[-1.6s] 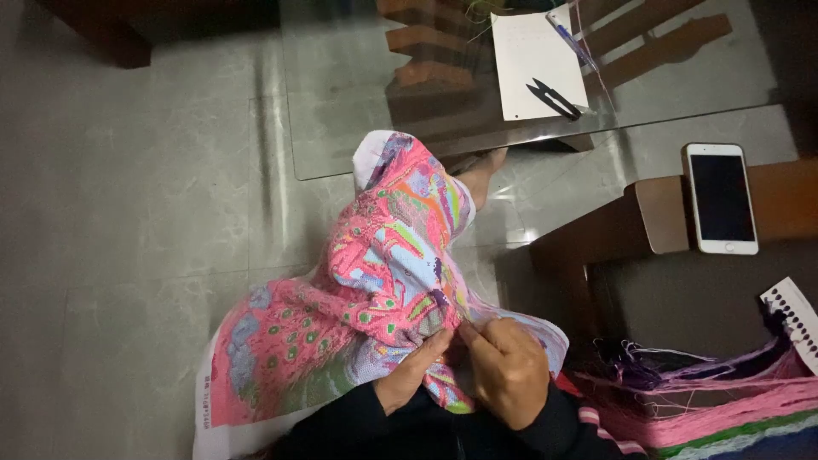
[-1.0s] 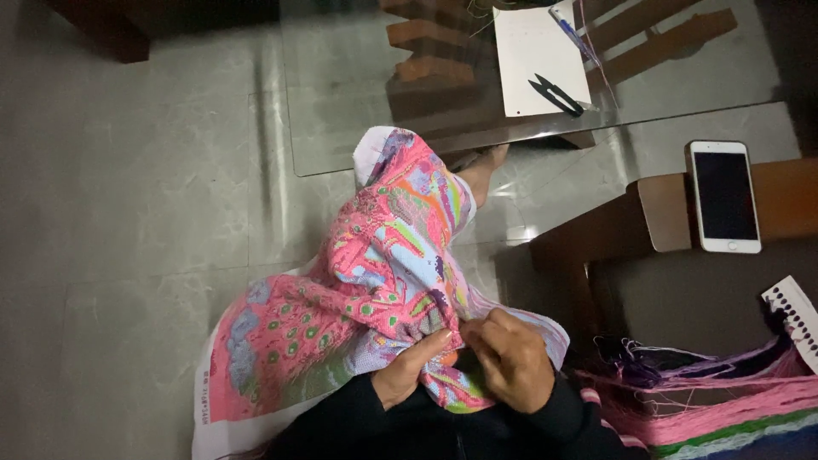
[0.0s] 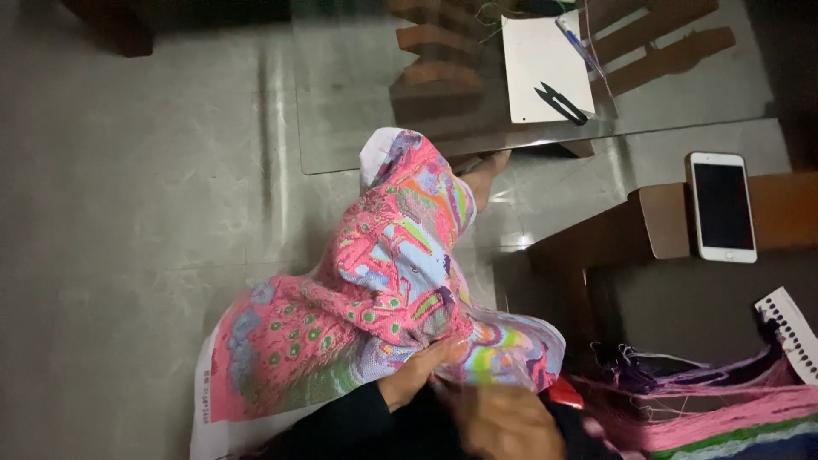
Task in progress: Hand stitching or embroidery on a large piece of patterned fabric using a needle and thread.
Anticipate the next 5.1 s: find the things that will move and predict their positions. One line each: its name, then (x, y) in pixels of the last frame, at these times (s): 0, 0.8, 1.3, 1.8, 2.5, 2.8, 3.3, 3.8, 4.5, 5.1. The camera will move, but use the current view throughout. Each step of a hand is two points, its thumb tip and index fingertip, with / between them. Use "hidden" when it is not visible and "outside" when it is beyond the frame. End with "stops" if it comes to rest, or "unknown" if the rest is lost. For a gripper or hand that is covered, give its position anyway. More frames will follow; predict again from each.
needle with pink thread: (447, 390) (462, 333) (463, 332) (463, 328) (462, 324) (461, 324) (456, 320) (460, 325) stops
left hand: (460, 343)/(474, 336) (456, 338)/(475, 334) (452, 342)/(468, 331) (459, 344)/(467, 321) (449, 324)/(472, 311) (450, 326)/(466, 307) (453, 333)/(469, 317) (455, 351)/(468, 341) (447, 328)/(465, 313) (451, 326)/(469, 307)
right hand: (456, 417)/(458, 417) (483, 342)/(470, 328) (483, 337)/(469, 326) (458, 344)/(461, 336) (473, 330)/(465, 331) (471, 331)/(462, 328) (469, 338)/(459, 323) (466, 305)/(462, 313) (480, 338)/(470, 330) (476, 343)/(465, 327)

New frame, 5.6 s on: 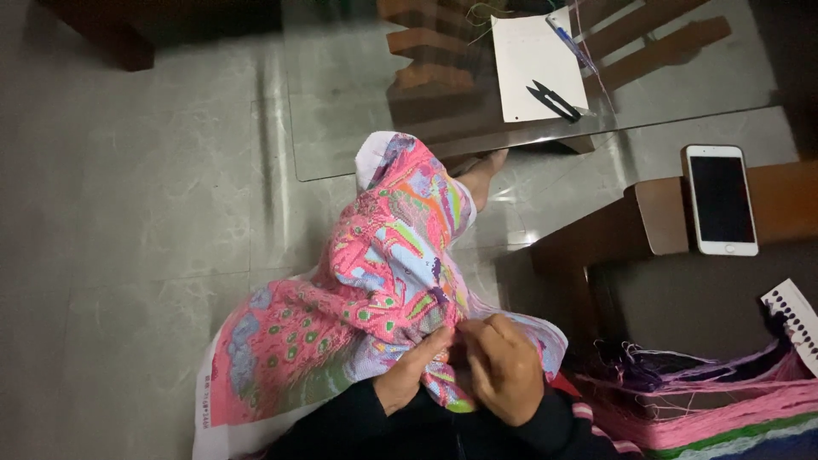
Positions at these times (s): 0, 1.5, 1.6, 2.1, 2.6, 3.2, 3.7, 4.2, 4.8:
needle with pink thread: (458, 328) (462, 404) (479, 420) (522, 303) (459, 328) (511, 301) (522, 264) (460, 327) (458, 323)
left hand: (448, 325)/(466, 305) (449, 338)/(467, 336) (450, 340)/(465, 335) (453, 342)/(464, 333) (447, 345)/(461, 335) (444, 346)/(458, 335) (446, 343)/(457, 336) (445, 333)/(467, 322) (440, 344)/(452, 321)
right hand: (470, 337)/(461, 327) (474, 405)/(483, 414) (472, 429)/(472, 433) (546, 306)/(537, 296) (476, 336)/(461, 325) (524, 315)/(518, 303) (538, 267)/(534, 264) (472, 339)/(462, 326) (475, 338)/(460, 326)

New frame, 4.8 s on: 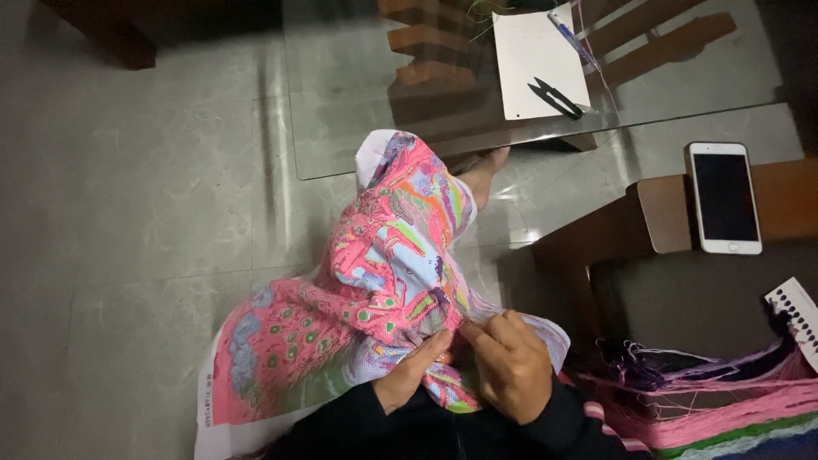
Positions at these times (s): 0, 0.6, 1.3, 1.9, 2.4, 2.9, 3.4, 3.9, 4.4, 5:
needle with pink thread: (460, 323) (458, 327) (457, 328) (451, 324) (503, 446) (463, 338) (462, 330) (462, 330) (457, 330) (448, 320)
left hand: (442, 343)/(454, 321) (447, 332)/(468, 323) (447, 337)/(460, 348) (457, 346)/(472, 336) (455, 344)/(468, 333) (454, 344)/(469, 349) (454, 342)/(475, 339) (448, 325)/(471, 309) (448, 328)/(468, 310) (453, 341)/(470, 339)
right hand: (477, 338)/(462, 326) (471, 332)/(464, 332) (472, 334)/(459, 335) (436, 358)/(450, 330) (467, 389)/(470, 384) (478, 348)/(471, 331) (477, 343)/(466, 330) (472, 334)/(468, 338) (465, 336)/(461, 338) (438, 352)/(448, 338)

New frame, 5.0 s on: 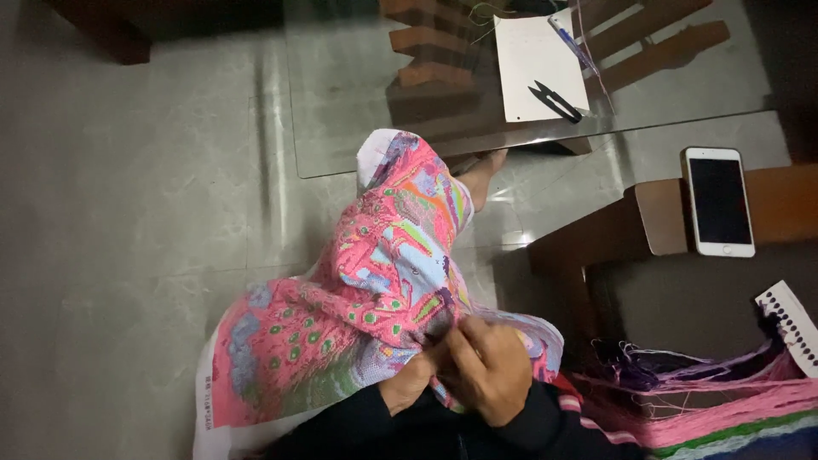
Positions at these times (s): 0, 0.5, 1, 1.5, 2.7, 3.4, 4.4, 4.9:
needle with pink thread: (452, 319) (512, 398) (465, 329) (464, 327) (465, 320) (461, 324) stops
left hand: (455, 340)/(471, 338) (449, 344)/(460, 334) (454, 342)/(463, 333) (454, 342)/(464, 336) (454, 326)/(472, 305) (451, 326)/(464, 299) (451, 340)/(470, 332) (450, 330)/(459, 307)
right hand: (442, 351)/(452, 337) (495, 342)/(487, 339) (477, 339)/(468, 328) (476, 337)/(466, 327) (471, 327)/(469, 327) (469, 329)/(462, 331) stops

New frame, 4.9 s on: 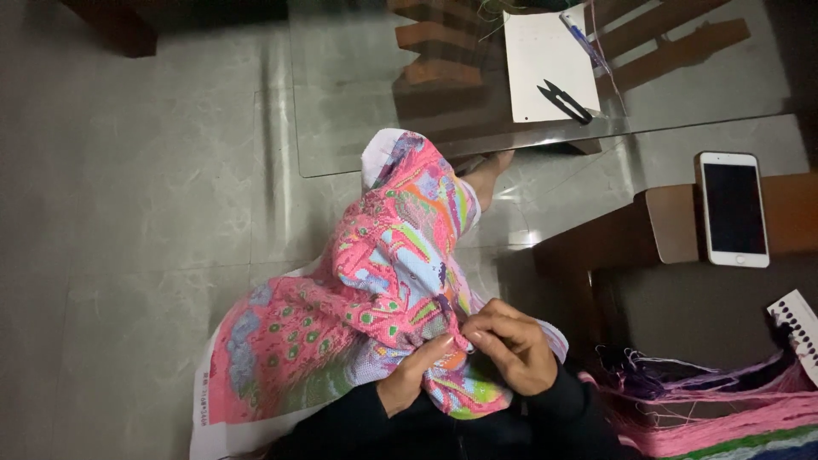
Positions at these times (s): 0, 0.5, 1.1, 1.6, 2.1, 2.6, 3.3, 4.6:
needle with pink thread: (461, 332) (460, 332) (460, 333) (460, 327) (474, 314) (489, 301) (460, 332) (459, 331)
left hand: (451, 335)/(461, 312) (452, 332)/(468, 310) (453, 331)/(465, 301) (453, 354)/(468, 338) (459, 356)/(474, 340) (450, 344)/(461, 325) (449, 334)/(459, 309) (452, 336)/(467, 314)
right hand: (471, 335)/(461, 334) (467, 335)/(459, 334) (470, 336)/(462, 336) (469, 341)/(462, 328) (444, 335)/(440, 336) (517, 287)/(510, 285) (477, 347)/(461, 334) (472, 350)/(462, 334)

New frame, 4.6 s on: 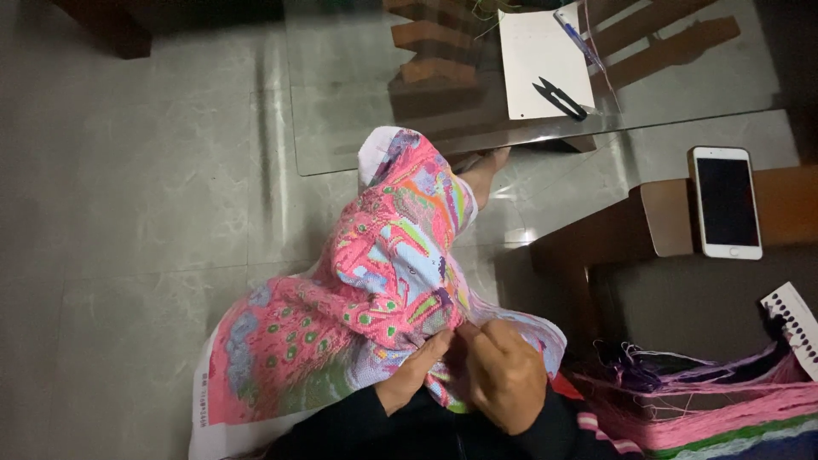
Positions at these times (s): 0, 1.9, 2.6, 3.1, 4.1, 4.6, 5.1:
left hand: (451, 331)/(465, 309) (456, 348)/(470, 338) (451, 344)/(466, 336) (447, 355)/(456, 338) (447, 328)/(463, 307) (447, 329)/(467, 316) (449, 330)/(472, 318)

